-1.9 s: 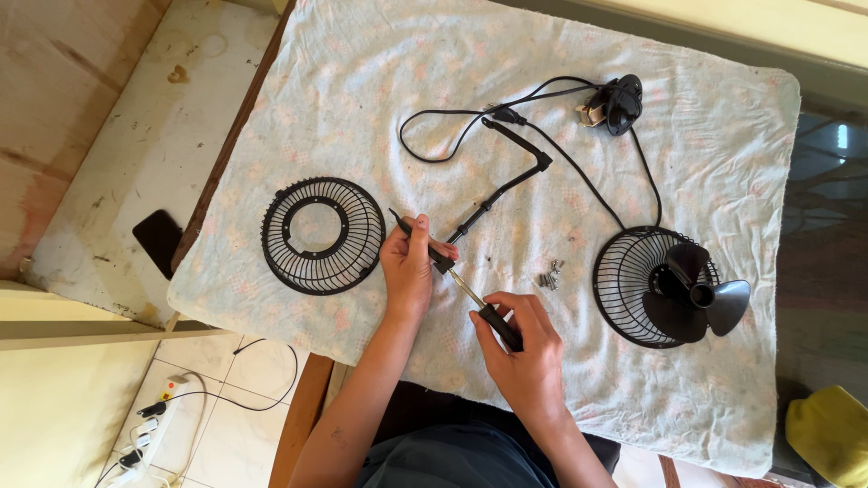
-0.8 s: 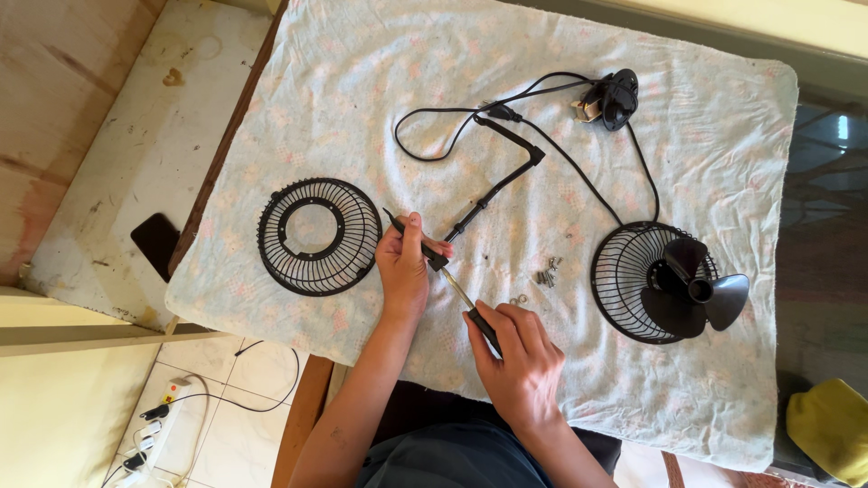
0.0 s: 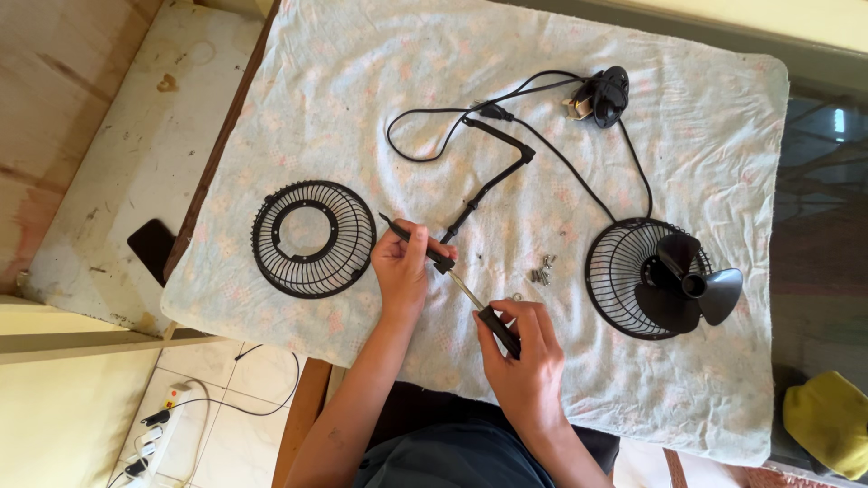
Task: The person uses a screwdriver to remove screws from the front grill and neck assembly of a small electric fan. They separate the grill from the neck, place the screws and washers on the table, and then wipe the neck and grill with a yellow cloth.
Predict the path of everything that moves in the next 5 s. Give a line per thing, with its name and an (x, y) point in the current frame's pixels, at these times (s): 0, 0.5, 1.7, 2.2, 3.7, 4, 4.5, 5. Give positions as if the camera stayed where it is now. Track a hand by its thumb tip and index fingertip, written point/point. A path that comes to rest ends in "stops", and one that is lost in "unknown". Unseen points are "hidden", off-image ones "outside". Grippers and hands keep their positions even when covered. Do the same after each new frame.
black-handled screwdriver: (486, 313) (507, 305) (527, 288) (533, 289) (511, 280) (521, 286) (534, 314) (523, 325)
black U-shaped fan stand: (462, 217) (470, 201) (469, 207) (445, 224) (416, 204) (424, 207) stops
small black rubber foot: (443, 264) (469, 248) (488, 264) (499, 283) (484, 278) (488, 282) (502, 308) (496, 320)
small black rubber foot: (528, 153) (514, 148) (523, 151) (513, 168) (487, 162) (499, 177) stops
left hand: (421, 228)/(424, 235) (457, 252)/(440, 228) (475, 266)/(449, 245) (493, 292)/(472, 276) (461, 276)/(438, 256) (461, 278)/(423, 248) (493, 315)/(495, 303) (488, 328)/(482, 322)
right hand: (478, 313)/(496, 303) (504, 316)/(518, 298) (509, 296)/(498, 287) (509, 293)/(499, 284) (488, 284)/(487, 271) (493, 291)/(490, 272) (510, 316)/(507, 298) (506, 329)/(506, 306)

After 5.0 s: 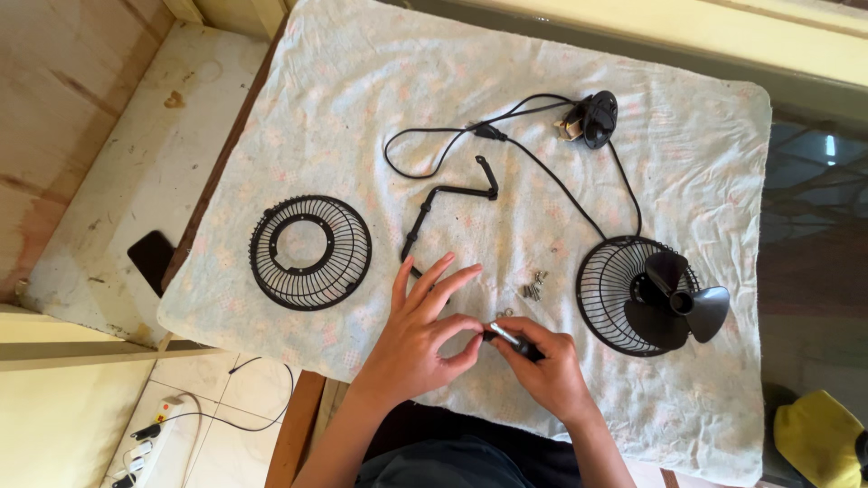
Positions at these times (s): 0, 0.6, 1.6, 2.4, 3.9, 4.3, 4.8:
black-handled screwdriver: (515, 342) (516, 346) (521, 346) (524, 348) (525, 285) (506, 269) (566, 205)
small black rubber foot: (488, 335) (487, 342) (484, 344) (486, 347) (500, 284) (495, 271) (494, 270)
left hand: (479, 343)/(474, 337) (477, 352)/(468, 343) (473, 359)/(464, 351) (476, 359)/(466, 352) (474, 288)/(466, 288) (481, 294)/(479, 279) (451, 201)/(438, 191)
right hand: (498, 344)/(499, 322) (495, 348)/(495, 330) (495, 348)/(496, 338) (496, 350)/(494, 340) (510, 290)/(513, 279) (500, 272)/(501, 255) (549, 214)/(542, 205)

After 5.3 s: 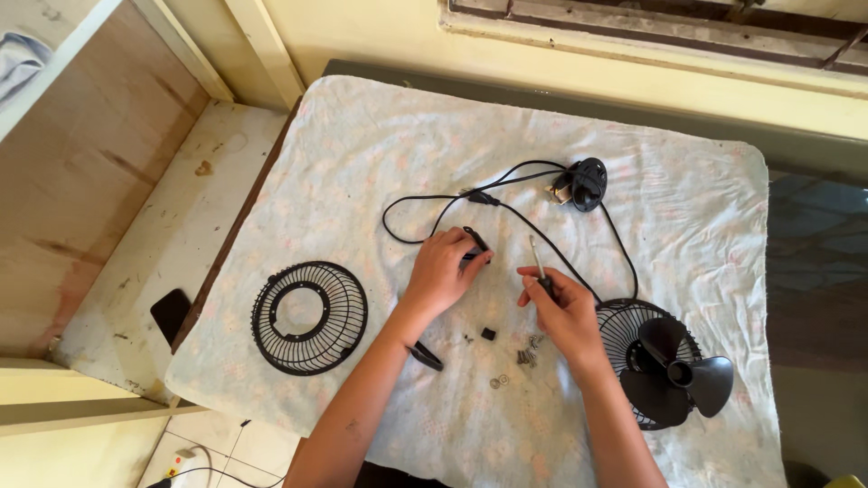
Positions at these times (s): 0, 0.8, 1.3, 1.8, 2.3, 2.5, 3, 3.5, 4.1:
black-handled screwdriver: (542, 277) (516, 293) (504, 305) (501, 306) (505, 308) (508, 312) (504, 309) (501, 309) (497, 312)
black U-shaped fan stand: (429, 278) (425, 320) (420, 321) (419, 322) (413, 321) stops
small black rubber foot: (475, 261) (465, 256) (458, 262) (461, 268) (462, 274) (463, 276) (459, 273) stops
left hand: (489, 256)/(478, 253) (445, 244)/(466, 259) (440, 246)/(463, 259) (443, 249)/(466, 265) stops
right hand: (530, 286)/(520, 275) (512, 302)/(516, 278) (502, 314)/(502, 292) (498, 316)/(499, 287) (501, 310)/(509, 298) (514, 308)/(517, 312) (502, 315)/(511, 305) (505, 318)/(505, 307) (511, 313)/(487, 305)

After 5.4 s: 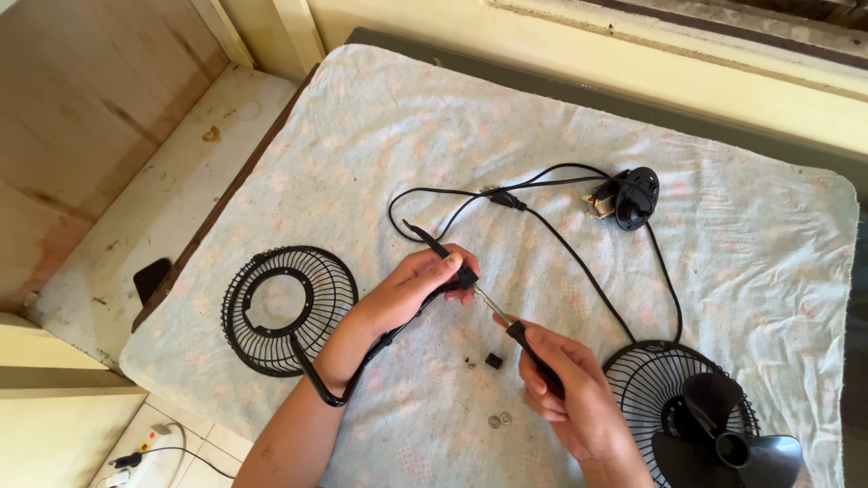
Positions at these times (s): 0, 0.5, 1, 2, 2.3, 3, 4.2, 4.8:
right hand: (538, 333)/(502, 320) (511, 346)/(514, 305) (528, 330)/(481, 327) (561, 325)/(515, 308) (532, 330)/(497, 329) (509, 341)/(516, 308) (510, 350)/(512, 313) (521, 350)/(509, 315)

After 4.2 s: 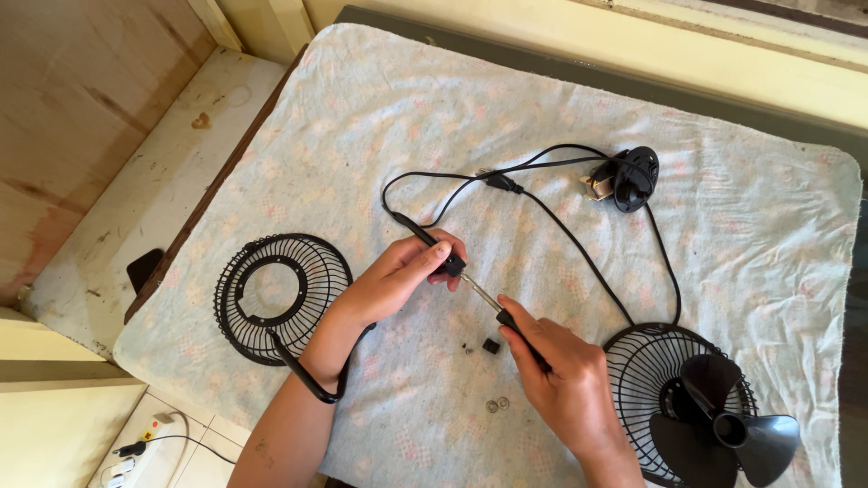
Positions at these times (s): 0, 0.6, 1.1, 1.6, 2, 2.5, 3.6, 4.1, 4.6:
small black rubber foot: (454, 266) (457, 264) (463, 268) (464, 265) (463, 263) (472, 272) (468, 267) stops
left hand: (442, 248)/(466, 262) (447, 247)/(466, 262) (458, 253)/(466, 270) (461, 253)/(463, 266) (456, 250)/(457, 265) (468, 260)/(467, 273) (463, 252)/(462, 268) stops
right hand: (505, 335)/(507, 297) (517, 335)/(504, 299) (524, 322)/(497, 323) (511, 326)/(508, 308) (503, 330)/(511, 299) (533, 318)/(499, 316) (544, 306)/(499, 304) (510, 324)/(503, 295) (523, 310)/(499, 331)

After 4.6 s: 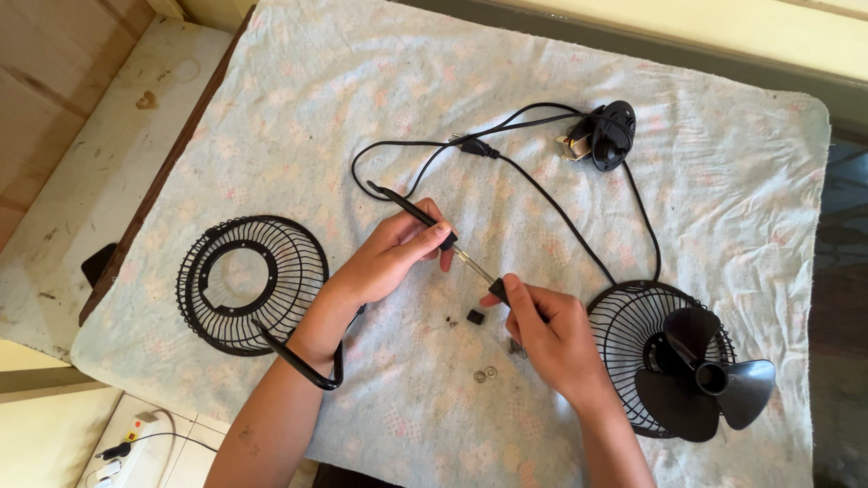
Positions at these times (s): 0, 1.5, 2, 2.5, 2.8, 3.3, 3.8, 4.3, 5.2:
black-handled screwdriver: (498, 287) (493, 288) (522, 277) (523, 297) (523, 296) (531, 291) (511, 291) (489, 323) (542, 282)
black U-shaped fan stand: (366, 305) (368, 305) (370, 303) (374, 308) (375, 313) (371, 314) (379, 304) (381, 305) (407, 326)
small black rubber foot: (448, 241) (449, 239) (450, 238) (475, 282) (478, 285) (492, 278) (493, 282) stops
left hand: (443, 228)/(440, 244) (446, 230)/(450, 239) (446, 232)/(449, 231) (477, 301)/(475, 280) (477, 303)/(480, 281) (480, 299)/(480, 272) (445, 222)/(453, 230) (409, 194)/(415, 193) (386, 319)/(394, 295)
right hand: (509, 283)/(486, 306) (487, 296)/(513, 285) (514, 286)/(527, 271) (493, 295)/(482, 287) (489, 296)/(482, 290) (504, 290)/(505, 283) (499, 289)/(506, 272) (461, 337)/(448, 325) (512, 278)/(500, 268)

